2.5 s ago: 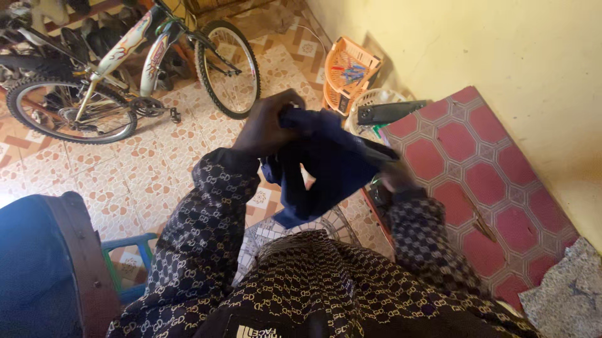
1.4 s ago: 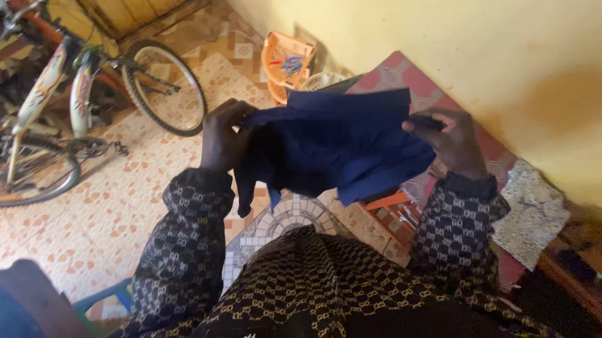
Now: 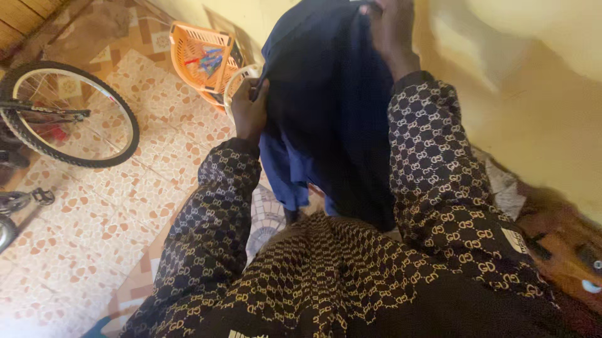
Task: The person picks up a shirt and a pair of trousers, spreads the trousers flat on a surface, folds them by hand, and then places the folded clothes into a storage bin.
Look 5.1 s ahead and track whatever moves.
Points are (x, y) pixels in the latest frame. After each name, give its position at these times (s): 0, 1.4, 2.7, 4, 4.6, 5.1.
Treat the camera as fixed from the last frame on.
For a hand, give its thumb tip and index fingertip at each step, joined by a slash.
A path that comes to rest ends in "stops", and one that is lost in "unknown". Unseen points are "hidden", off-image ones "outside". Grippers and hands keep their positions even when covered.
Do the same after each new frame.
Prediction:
navy blue long-sleeved shirt: (329, 108) (331, 120) (362, 140) (357, 161) (355, 142) (350, 136)
left hand: (268, 84)/(265, 86) (354, 145)/(362, 119) (322, 156)/(319, 149) (299, 189)/(293, 186) (319, 134)/(312, 118) (313, 83)/(307, 72)
right hand: (359, 13)/(362, 13) (440, 147)/(451, 141) (401, 197)/(422, 200) (407, 220)/(429, 224) (414, 177)/(441, 187) (411, 157)/(440, 155)

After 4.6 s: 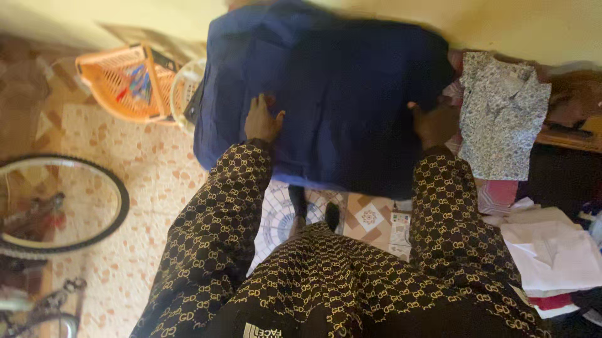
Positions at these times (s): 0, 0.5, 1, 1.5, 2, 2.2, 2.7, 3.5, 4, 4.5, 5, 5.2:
navy blue long-sleeved shirt: (325, 99) (316, 96) (328, 87) (320, 91) (337, 106) (347, 105) (341, 109) (329, 113) (338, 117) (336, 110) (329, 113) (329, 115)
left hand: (280, 111)/(264, 97) (244, 55)/(229, 46) (249, 20)/(242, 15) (293, 150)/(277, 128) (264, 180)/(243, 167) (279, 187)/(258, 178) (285, 181)/(277, 179) (280, 170)/(283, 176) (277, 163)/(260, 157) (275, 170)/(271, 169) (255, 175)/(269, 170) (242, 181)/(250, 173)
right hand: (409, 104)/(445, 100) (396, 83)/(430, 63) (417, 51)/(445, 38) (320, 145)/(333, 128) (362, 168)/(372, 153) (366, 174)/(375, 159) (399, 178)/(414, 173) (427, 178)/(439, 185) (389, 159)/(408, 144) (370, 154)/(383, 138) stops

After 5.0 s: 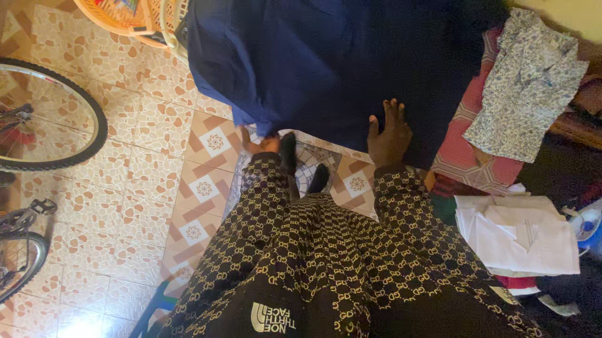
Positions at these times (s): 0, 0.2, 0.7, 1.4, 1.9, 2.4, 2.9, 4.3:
navy blue long-sleeved shirt: (334, 64) (333, 66) (337, 65) (338, 50) (352, 35) (347, 46) (340, 56) (340, 36)
left hand: (243, 125)/(259, 123) (228, 130)/(239, 123) (236, 118)/(220, 116) (243, 58)/(219, 59) (265, 60)/(248, 40) (230, 100)/(203, 85) (204, 106)/(197, 103) (281, 87)/(283, 91)
right hand: (373, 117)/(387, 101) (374, 117)/(388, 102) (355, 149)/(384, 120) (415, 125)/(422, 122) (430, 88)/(447, 73) (352, 112)/(363, 103) (273, 118)/(278, 112) (411, 105)/(425, 95)

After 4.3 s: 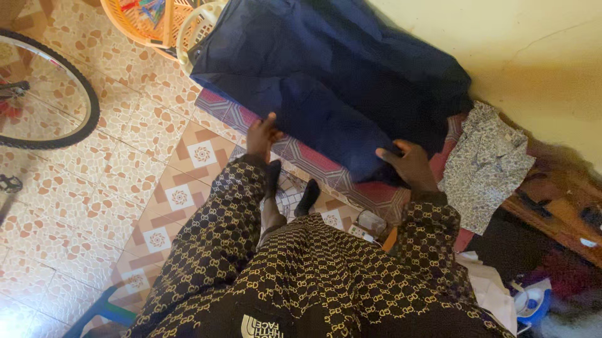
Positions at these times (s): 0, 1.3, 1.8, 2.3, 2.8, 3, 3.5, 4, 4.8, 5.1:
navy blue long-sleeved shirt: (329, 84) (328, 88) (335, 88) (332, 87) (332, 94) (331, 93) (340, 91) (348, 115) (364, 117) (368, 113)
left hand: (271, 113)/(272, 118) (299, 139)/(301, 141) (340, 146)/(343, 129) (250, 101)/(220, 81) (261, 113)/(247, 115) (300, 133)/(293, 134) (352, 166)/(351, 167) (360, 198)/(354, 199) (245, 126)/(239, 131) (244, 120)/(238, 122)
right hand: (378, 154)/(391, 148) (411, 162)/(423, 156) (353, 145)/(357, 133) (386, 143)/(402, 136) (400, 161)/(441, 166) (396, 168)/(436, 171) (405, 190)/(422, 188) (434, 213)/(458, 212) (375, 172)/(390, 160) (353, 155)/(368, 141)

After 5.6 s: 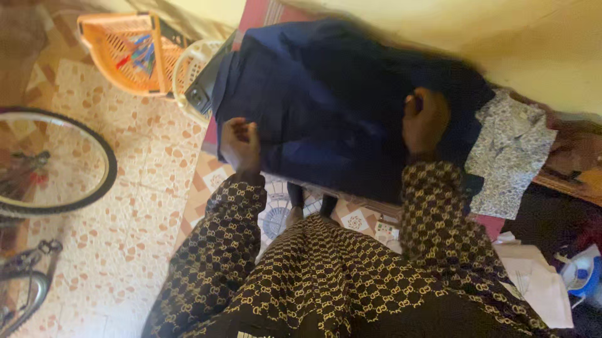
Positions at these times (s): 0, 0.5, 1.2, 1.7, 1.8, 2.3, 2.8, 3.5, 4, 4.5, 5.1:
navy blue long-sleeved shirt: (343, 113) (354, 108) (361, 112) (364, 111) (361, 111) (341, 122) (319, 115) (339, 123) (341, 125) (337, 123) (328, 133)
left hand: (248, 124)/(238, 121) (330, 61)/(339, 38) (321, 50)/(339, 32) (334, 44)/(341, 35) (335, 43)/(338, 36) (312, 108)/(313, 98) (329, 154)/(326, 145) (318, 145)/(316, 140) (303, 160)/(300, 154) (323, 161)/(304, 152) (399, 169)/(380, 160)
right hand: (407, 100)/(415, 97) (419, 76)/(426, 72) (442, 93)/(446, 85) (458, 102)/(459, 93) (460, 100)/(460, 97) (427, 156)/(429, 137) (417, 80)/(429, 55) (329, 196)/(336, 186) (403, 128)/(413, 111) (418, 137)/(434, 120) (443, 135)/(459, 109)

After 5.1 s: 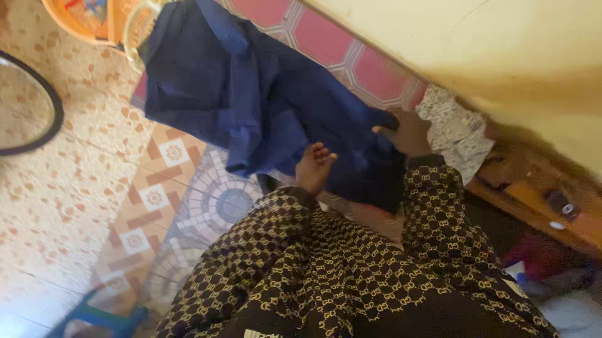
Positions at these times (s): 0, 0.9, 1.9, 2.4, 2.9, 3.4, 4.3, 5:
navy blue long-sleeved shirt: (273, 108) (276, 111) (280, 113) (277, 111) (279, 109) (279, 110) (272, 94) (282, 98)
left hand: (333, 153)/(319, 144) (375, 139)/(374, 145) (374, 136)/(368, 138) (376, 136)/(375, 141) (379, 138)/(378, 145) (379, 141)/(376, 148) (252, 151)/(239, 155) (312, 112)/(301, 105)
right hand: (376, 127)/(392, 106) (396, 121)/(394, 98) (392, 120)/(383, 108) (392, 111)/(396, 106) (408, 108)/(409, 107) (410, 97)/(408, 97) (283, 151)/(272, 120) (392, 108)/(404, 97)

